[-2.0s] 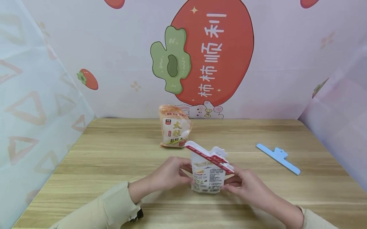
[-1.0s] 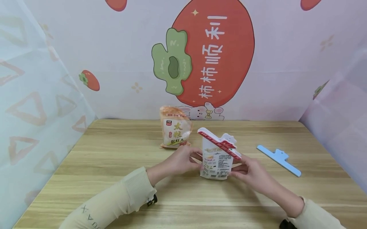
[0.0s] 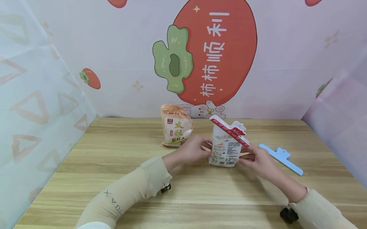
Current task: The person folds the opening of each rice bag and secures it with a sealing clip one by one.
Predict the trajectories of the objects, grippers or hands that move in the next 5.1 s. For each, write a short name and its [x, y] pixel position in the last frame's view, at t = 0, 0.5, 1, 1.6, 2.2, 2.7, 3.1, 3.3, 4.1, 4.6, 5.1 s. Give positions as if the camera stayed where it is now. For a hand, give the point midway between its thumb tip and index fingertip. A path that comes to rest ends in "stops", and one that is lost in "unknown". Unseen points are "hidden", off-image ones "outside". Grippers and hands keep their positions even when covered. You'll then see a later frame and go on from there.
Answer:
white rice bag with red and white clip: [227, 146] [227, 140] [226, 136] stops
left hand: [216, 151] [217, 146] [217, 142] [217, 142] [211, 140] [194, 144] [175, 141] [169, 137] [166, 129] [169, 132] [169, 132]
right hand: [237, 154] [238, 149] [238, 145] [238, 144] [243, 149] [237, 161] [214, 160] [205, 156] [191, 143] [187, 137] [185, 140]

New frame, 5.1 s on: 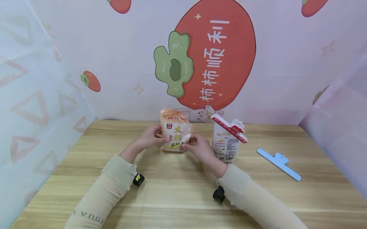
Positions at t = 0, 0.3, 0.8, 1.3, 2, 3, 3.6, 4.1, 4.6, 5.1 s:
orange rice bag: [175, 131] [174, 134] [174, 139] [177, 147] [183, 156] [195, 171] [197, 175] stops
left hand: [168, 136] [167, 139] [168, 145] [172, 151] [176, 162] [186, 176] [187, 180] [189, 157] [202, 160] [204, 162]
right hand: [185, 143] [184, 146] [186, 150] [189, 157] [196, 169] [209, 187] [212, 188] [218, 160] [207, 161] [206, 161]

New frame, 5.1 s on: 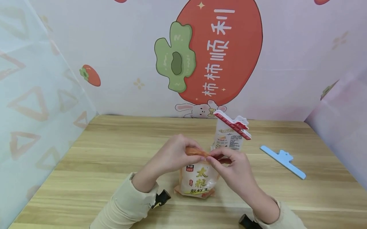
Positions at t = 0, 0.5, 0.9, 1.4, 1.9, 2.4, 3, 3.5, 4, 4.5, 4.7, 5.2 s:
right hand: [208, 159] [206, 159] [206, 162] [205, 162] [206, 165] [208, 165] [203, 164] [204, 163] [206, 164] [208, 166] [208, 167] [210, 171]

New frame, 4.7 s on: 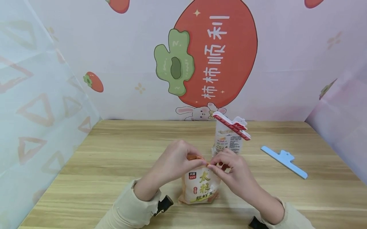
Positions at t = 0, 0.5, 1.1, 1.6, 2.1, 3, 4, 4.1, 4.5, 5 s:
right hand: [208, 167] [211, 171] [215, 173] [217, 174] [220, 175] [229, 168] [270, 150] [275, 149] [286, 146] [289, 151]

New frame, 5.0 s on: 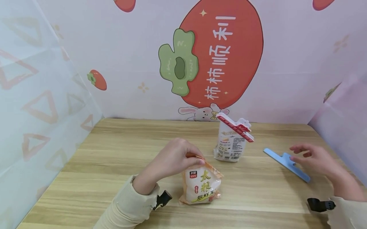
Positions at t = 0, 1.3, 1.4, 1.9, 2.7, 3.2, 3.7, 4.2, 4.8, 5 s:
blue sealing clip: [287, 163] [288, 164] [288, 164] [287, 164] [284, 169] [268, 172] [250, 177] [241, 177] [238, 179] [236, 179]
right hand: [292, 154] [291, 160] [291, 159] [288, 157] [284, 164] [269, 170] [254, 176] [243, 175] [240, 176] [239, 175]

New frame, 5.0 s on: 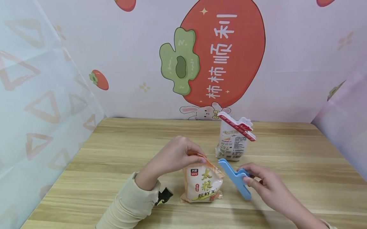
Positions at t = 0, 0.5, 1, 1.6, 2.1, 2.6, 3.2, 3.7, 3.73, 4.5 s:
blue sealing clip: [237, 178] [233, 179] [228, 177] [226, 175] [224, 173] [223, 172] [221, 171] [219, 172] [219, 172] [214, 167]
left hand: [206, 164] [206, 163] [208, 164] [208, 164] [207, 163] [204, 162] [198, 167] [200, 169] stops
right hand: [241, 175] [236, 177] [231, 176] [229, 173] [227, 172] [225, 171] [225, 170] [223, 168] [223, 168] [218, 164]

